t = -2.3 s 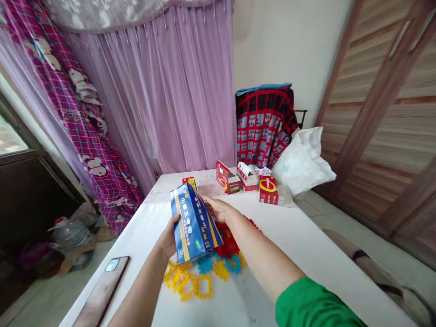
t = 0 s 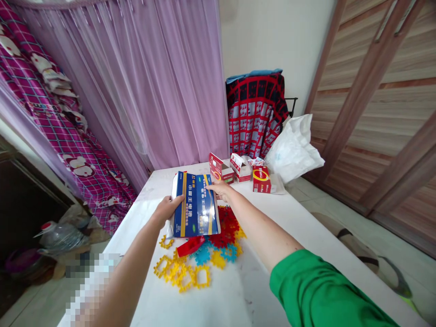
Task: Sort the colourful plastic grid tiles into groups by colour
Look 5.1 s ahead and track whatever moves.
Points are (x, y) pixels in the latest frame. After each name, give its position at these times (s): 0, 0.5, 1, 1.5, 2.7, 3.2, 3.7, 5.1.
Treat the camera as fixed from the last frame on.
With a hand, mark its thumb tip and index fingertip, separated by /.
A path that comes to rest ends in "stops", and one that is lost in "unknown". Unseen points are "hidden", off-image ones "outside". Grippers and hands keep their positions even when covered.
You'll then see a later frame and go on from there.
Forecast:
blue cardboard box: (196, 205) (195, 189) (202, 157) (198, 167) (203, 171) stops
red and lime cardboard box: (181, 177) (181, 177) (181, 177) (174, 178) (164, 216) (178, 221) (176, 217) (171, 165)
left hand: (184, 194)/(181, 199) (189, 176)/(181, 180) (170, 184)/(173, 186) (195, 195)/(179, 186) (188, 231)/(194, 205) (187, 233)/(173, 213) (173, 215)/(185, 214) unknown
right hand: (203, 188)/(205, 187) (208, 183)/(208, 186) (211, 168)/(212, 163) (202, 171)/(202, 166) unknown

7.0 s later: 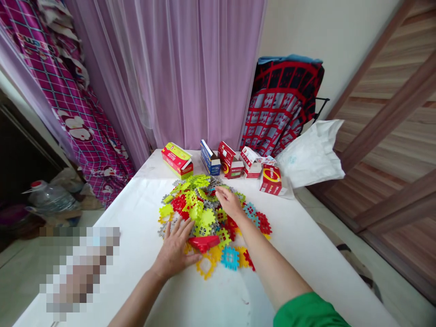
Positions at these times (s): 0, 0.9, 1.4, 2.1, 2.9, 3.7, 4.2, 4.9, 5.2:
pile of colourful grid tiles: (210, 223) (214, 215) (213, 221) (213, 221) (198, 224) (196, 223) (197, 226) (200, 219) (201, 219)
long red plastic piece: (204, 243) (191, 242) (162, 241) (167, 240) (164, 239) (164, 249) (164, 249) (181, 230) (172, 232)
left hand: (199, 254)/(196, 222) (189, 244)/(190, 249) (157, 239)/(158, 244) (158, 240)/(161, 237) (165, 241)/(161, 228) (173, 209)/(174, 200) (180, 206)/(178, 195) (183, 234)/(185, 215) (186, 268)/(179, 231)
right hand: (216, 193)/(212, 188) (236, 254)/(230, 249) (269, 251)/(261, 238) (256, 263)/(246, 251) (218, 225)/(218, 212) (225, 196)/(222, 193) (192, 213)/(186, 196) (219, 230)/(211, 209) (229, 256)/(227, 228)

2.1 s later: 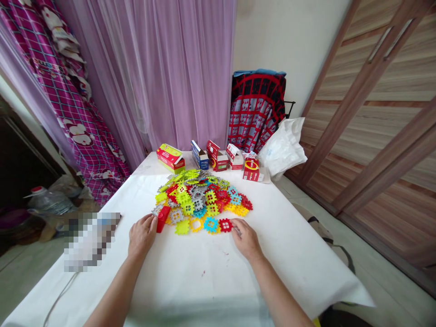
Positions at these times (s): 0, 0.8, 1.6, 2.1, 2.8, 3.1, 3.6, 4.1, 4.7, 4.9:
pile of colourful grid tiles: (199, 200) (188, 204) (187, 205) (189, 210) (191, 204) (192, 201) (192, 197) stops
long red plastic piece: (163, 218) (160, 217) (160, 223) (160, 223) (174, 211) (167, 212) (175, 210) (166, 215) stops
lime window tile: hidden (198, 210) (198, 210) (198, 210) (198, 210) (198, 210) (223, 208) (239, 212) stops
left hand: (156, 217)/(158, 218) (161, 218)/(158, 211) (167, 193)/(168, 188) (174, 193)/(172, 185) (177, 214)/(178, 199) (179, 236)/(172, 209) (182, 220)/(178, 207) (197, 230)/(202, 223) stops
right hand: (235, 228)/(228, 221) (206, 205)/(205, 195) (210, 181)/(209, 180) (184, 197)/(178, 185) (206, 209)/(200, 194) (213, 225)/(213, 205) (210, 215)/(209, 208) (236, 213)/(233, 218) (246, 215)/(243, 217) (249, 210)/(248, 208)

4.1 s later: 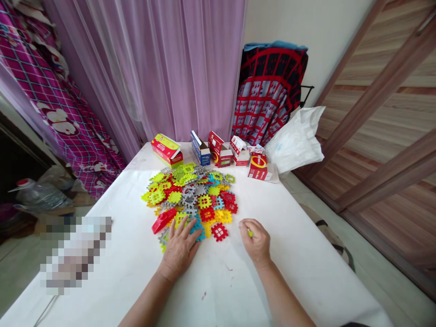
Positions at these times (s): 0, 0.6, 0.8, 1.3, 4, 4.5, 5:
lime window tile: (249, 233) (250, 226) (249, 223) (249, 214) (241, 185) (237, 172) (234, 170)
right hand: (242, 224)/(238, 229) (253, 224)/(248, 225) (255, 217)/(253, 214) (247, 217)/(250, 212) (248, 191)/(239, 182) (235, 174)/(240, 173) (232, 176)/(229, 172)

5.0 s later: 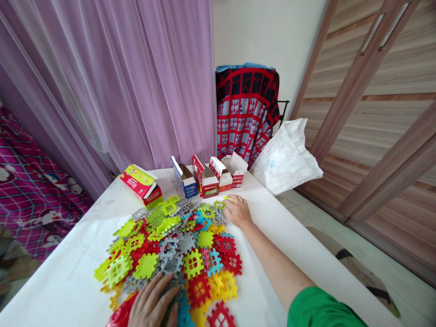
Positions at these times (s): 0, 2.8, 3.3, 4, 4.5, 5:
lime tile with round hole: (219, 205) (239, 196) stops
solid lime tile: hidden hidden hidden (205, 210) (202, 210) (246, 194)
left hand: (174, 307)/(177, 289) (215, 296)/(224, 284) (174, 242)/(169, 228) stops
right hand: (226, 207)/(222, 202) (242, 200)/(243, 198) (227, 206)/(226, 202) (205, 214)/(207, 206) (201, 215)/(203, 210) (244, 196)/(250, 194)

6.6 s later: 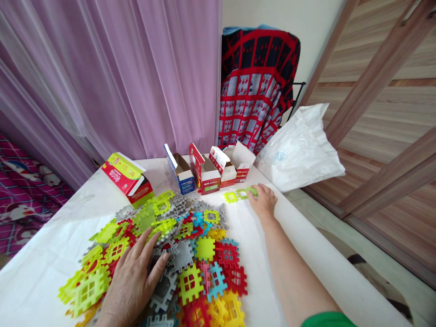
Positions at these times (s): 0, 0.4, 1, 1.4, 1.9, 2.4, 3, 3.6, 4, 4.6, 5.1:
lime window tile: (212, 217) (212, 217) (212, 217) (211, 214) (245, 215) (241, 212) (232, 197) (232, 198) (232, 197) hidden hidden
solid lime tile: (205, 248) (205, 248) (205, 248) (205, 248) (205, 248) (205, 248) (205, 248) (205, 248) (205, 248) (205, 251) (231, 220)
right hand: (249, 192)/(250, 188) (232, 200)/(230, 197) (230, 197)/(228, 197) (213, 220)/(209, 216) (250, 207)/(248, 204) (237, 218)/(244, 213) (231, 200)/(235, 195) (228, 201)/(233, 195) (232, 201)/(231, 197) (211, 262)/(207, 249) (241, 216)/(239, 227)

